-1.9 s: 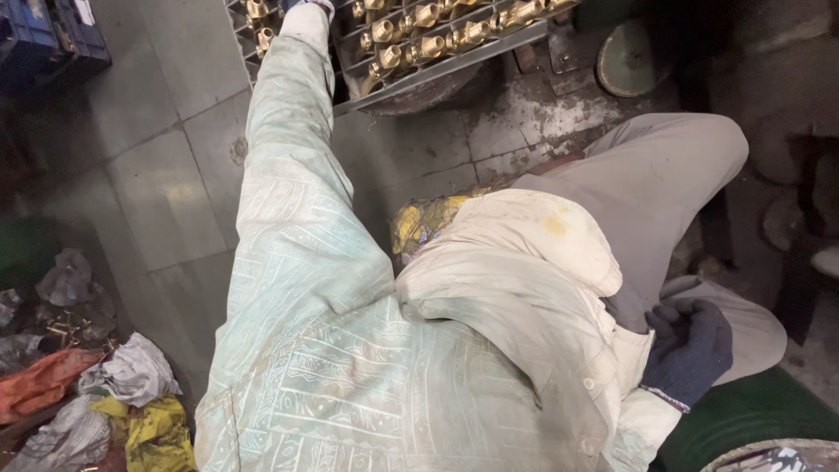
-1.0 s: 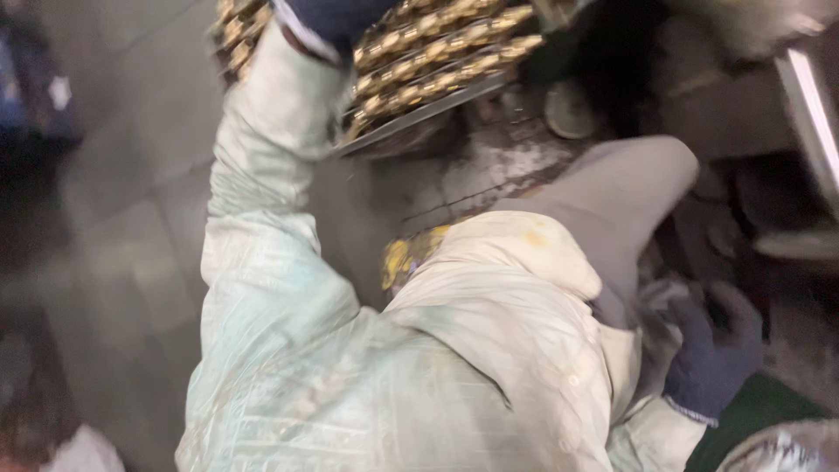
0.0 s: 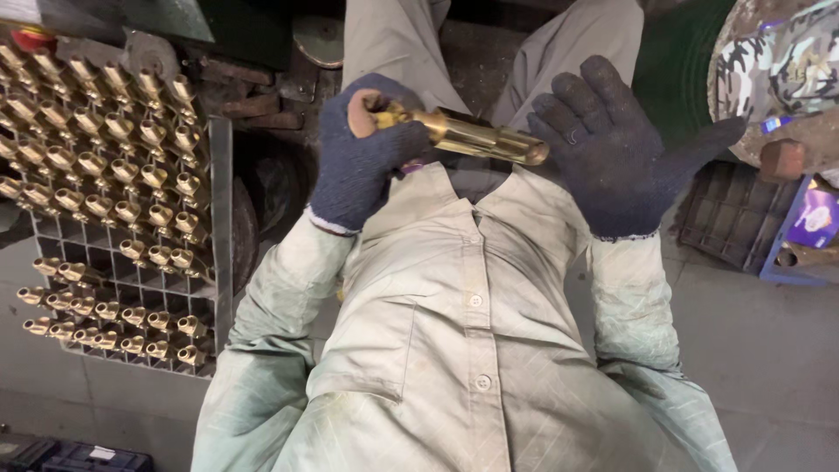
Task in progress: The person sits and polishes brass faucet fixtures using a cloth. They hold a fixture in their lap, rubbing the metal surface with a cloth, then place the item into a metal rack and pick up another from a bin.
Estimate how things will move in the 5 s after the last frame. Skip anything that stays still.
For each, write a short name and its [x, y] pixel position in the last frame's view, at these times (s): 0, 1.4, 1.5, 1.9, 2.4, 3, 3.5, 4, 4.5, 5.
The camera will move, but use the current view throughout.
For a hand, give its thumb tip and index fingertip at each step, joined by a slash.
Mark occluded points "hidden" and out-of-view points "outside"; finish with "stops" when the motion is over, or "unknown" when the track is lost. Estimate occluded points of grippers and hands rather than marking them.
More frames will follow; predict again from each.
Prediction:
brass faucet fixture: [469, 136] [535, 144] [541, 143] [546, 140] [550, 146] [551, 75] [559, 18] [556, 19] [559, 26] [552, 42]
purple and orange patterned rag: [367, 113] [453, 138] [456, 136] [483, 147] [484, 149] [497, 83] [510, 34] [510, 41] [509, 47] [508, 59]
left hand: [430, 127]/[418, 108] [453, 117]/[475, 121] [457, 117]/[476, 118] [482, 126]/[496, 129] [486, 134]/[497, 135] [501, 56]/[510, 71] [506, 4]/[520, 15] [504, 14]/[517, 19] [504, 18]/[516, 32] [503, 29]/[515, 39]
right hand: [746, 123]/[595, 75] [572, 138]/[581, 118] [579, 141]/[588, 118] [564, 146]/[583, 120] [544, 168]/[558, 127] [554, 93]/[594, 69] [567, 48]/outside [561, 34]/[576, 1] [563, 33]/[575, 7] [577, 50]/[578, 41]

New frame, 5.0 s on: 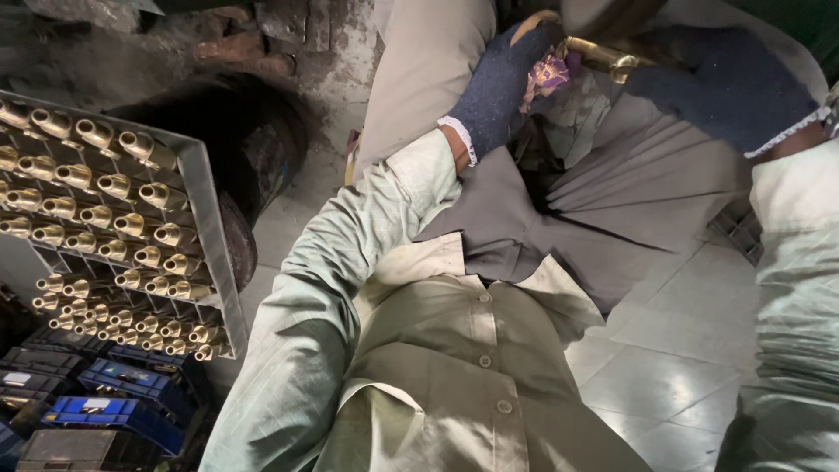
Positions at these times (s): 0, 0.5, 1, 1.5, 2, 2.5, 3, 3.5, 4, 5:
brass faucet fixture: [611, 58] [593, 111] [594, 241] [611, 78] [617, 58] [617, 57] [607, 61] [624, 67] [589, 266] [578, 186]
purple and orange patterned rag: [548, 66] [532, 115] [509, 220] [537, 84] [546, 67] [544, 67] [544, 69] [544, 67] [512, 222] [505, 171]
left hand: [547, 26]/[563, 32] [534, 82]/[550, 78] [542, 219]/[537, 214] [546, 46]/[554, 60] [546, 30]/[561, 45] [544, 30]/[559, 28] [547, 32]/[559, 6] [541, 32]/[553, 25] [521, 203]/[547, 208] [513, 146]/[525, 148]
right hand: [641, 90]/[647, 62] [643, 144]/[641, 152] [610, 274]/[654, 222] [630, 105]/[667, 64] [631, 85]/[667, 38] [629, 91]/[654, 44] [641, 77]/[656, 81] [649, 48]/[650, 79] [642, 253]/[579, 272] [580, 218]/[599, 177]

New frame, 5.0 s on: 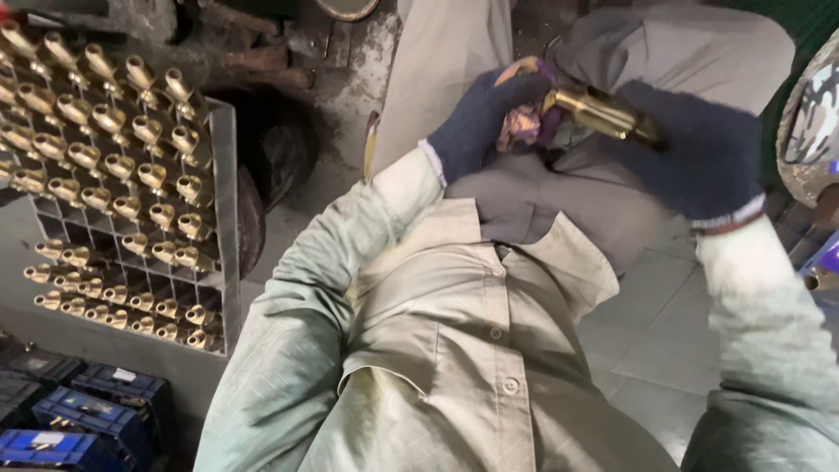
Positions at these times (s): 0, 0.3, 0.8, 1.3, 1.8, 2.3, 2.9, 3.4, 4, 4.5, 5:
brass faucet fixture: [600, 113] [619, 42] [634, 106] [665, 172] [651, 152] [618, 141] [586, 189] [662, 229] [645, 228] [651, 229] [665, 230]
purple and orange patterned rag: [530, 110] [548, 55] [529, 90] [478, 141] [372, 97] [440, 89] outside outside outside outside outside
left hand: [539, 80]/[549, 88] [555, 19]/[565, 35] [519, 67]/[537, 60] [481, 171]/[491, 134] [363, 109]/[371, 76] [439, 97]/[448, 57] outside outside outside outside outside
right hand: [604, 142]/[621, 95] [620, 67]/[631, 19] [618, 126]/[639, 76] [654, 188]/[677, 157] [625, 184]/[636, 164] [596, 173]/[619, 133] [584, 207]/[611, 170] [631, 237]/[654, 224] [628, 241]/[633, 227] [620, 239]/[633, 224] [637, 240]/[638, 236]

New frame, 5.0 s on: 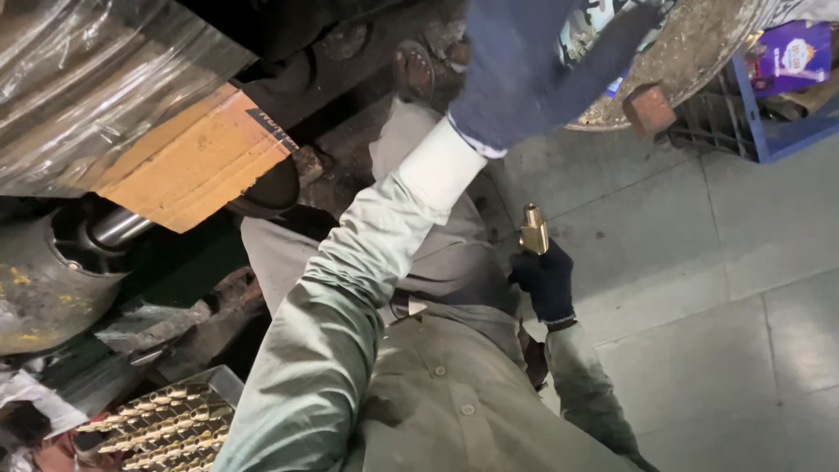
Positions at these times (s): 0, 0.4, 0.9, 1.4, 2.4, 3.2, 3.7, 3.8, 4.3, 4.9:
brass faucet fixture: [534, 231] [541, 236] [537, 240] [543, 252] [532, 238] [360, 253] [332, 284] [341, 293] [318, 276] [324, 265]
pale green cloth: hidden hidden hidden [592, 22] hidden [340, 289] [311, 271] [321, 260] [339, 298] [332, 308]
camouflage cap: [596, 33] [596, 33] [619, 45] [709, 42] [665, 44] stops
left hand: [608, 45]/outside [543, 98]/[535, 107] [596, 77]/[587, 90] [658, 91]/[655, 92] outside [338, 293]/[345, 257] [297, 263]/[302, 248] [306, 253]/[316, 241] [350, 306]/[318, 264] [338, 305]/[317, 277]
right hand: [517, 257]/[520, 249] [522, 262]/[524, 251] [520, 265]/[523, 253] [533, 270]/[527, 257] [519, 265]/[520, 253] [370, 288]/[368, 283] [352, 317]/[343, 313] [351, 324]/[343, 319] [343, 303]/[329, 302] [339, 306]/[333, 293]

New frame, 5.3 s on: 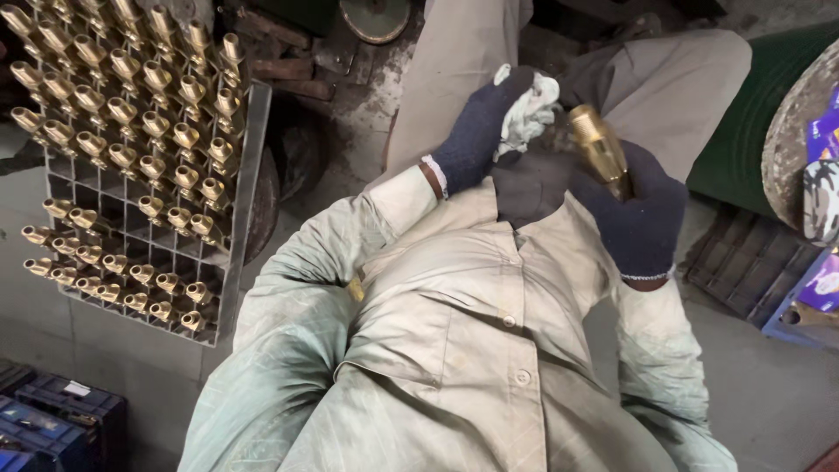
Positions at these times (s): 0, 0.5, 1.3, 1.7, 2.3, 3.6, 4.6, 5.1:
brass faucet fixture: [599, 149] [583, 173] [588, 166] [586, 153] [592, 166] [625, 50] [622, 54] [627, 96]
pale green cloth: [528, 111] [536, 146] [534, 162] [540, 149] [533, 149] [577, 64] [574, 62] [575, 96]
left hand: [525, 73]/[539, 90] [547, 134]/[562, 126] [534, 132]/[556, 141] [533, 123]/[554, 133] [537, 112]/[554, 120] [571, 30]/[583, 46] [567, 31]/[581, 43] [573, 44]/[583, 59]
right hand: [579, 177]/[604, 151] [577, 194]/[599, 166] [608, 178]/[631, 149] [603, 158]/[623, 131] [599, 174]/[624, 142] [632, 78]/[656, 47] [631, 79]/[639, 44] [636, 132]/[643, 101]

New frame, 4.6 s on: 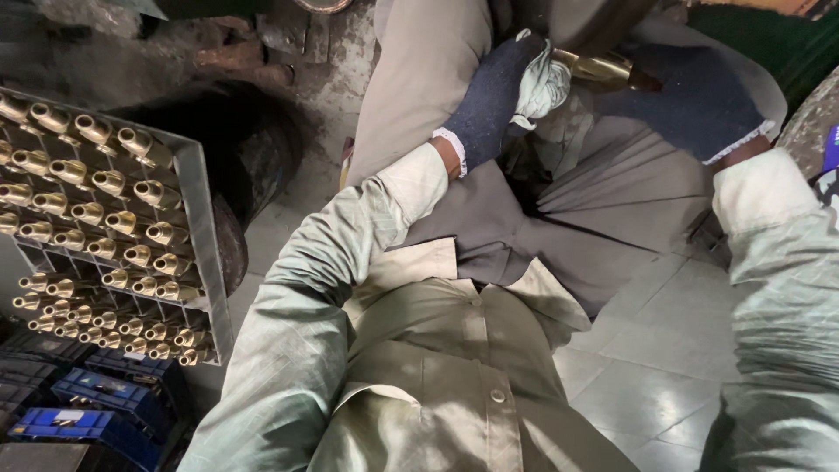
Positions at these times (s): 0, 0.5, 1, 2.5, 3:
brass faucet fixture: [600, 69] [592, 154] [568, 284] [469, 273] [427, 283]
pale green cloth: [541, 83] [531, 158] [517, 238] [395, 247] [351, 271]
left hand: [532, 42]/[552, 50] [524, 100]/[541, 106] [521, 216]/[547, 211] [418, 264]/[425, 229] [370, 269]/[377, 254]
right hand: [609, 104]/[623, 53] [601, 196]/[615, 150] [543, 299]/[590, 282] [476, 295]/[485, 259] [436, 295]/[448, 251]

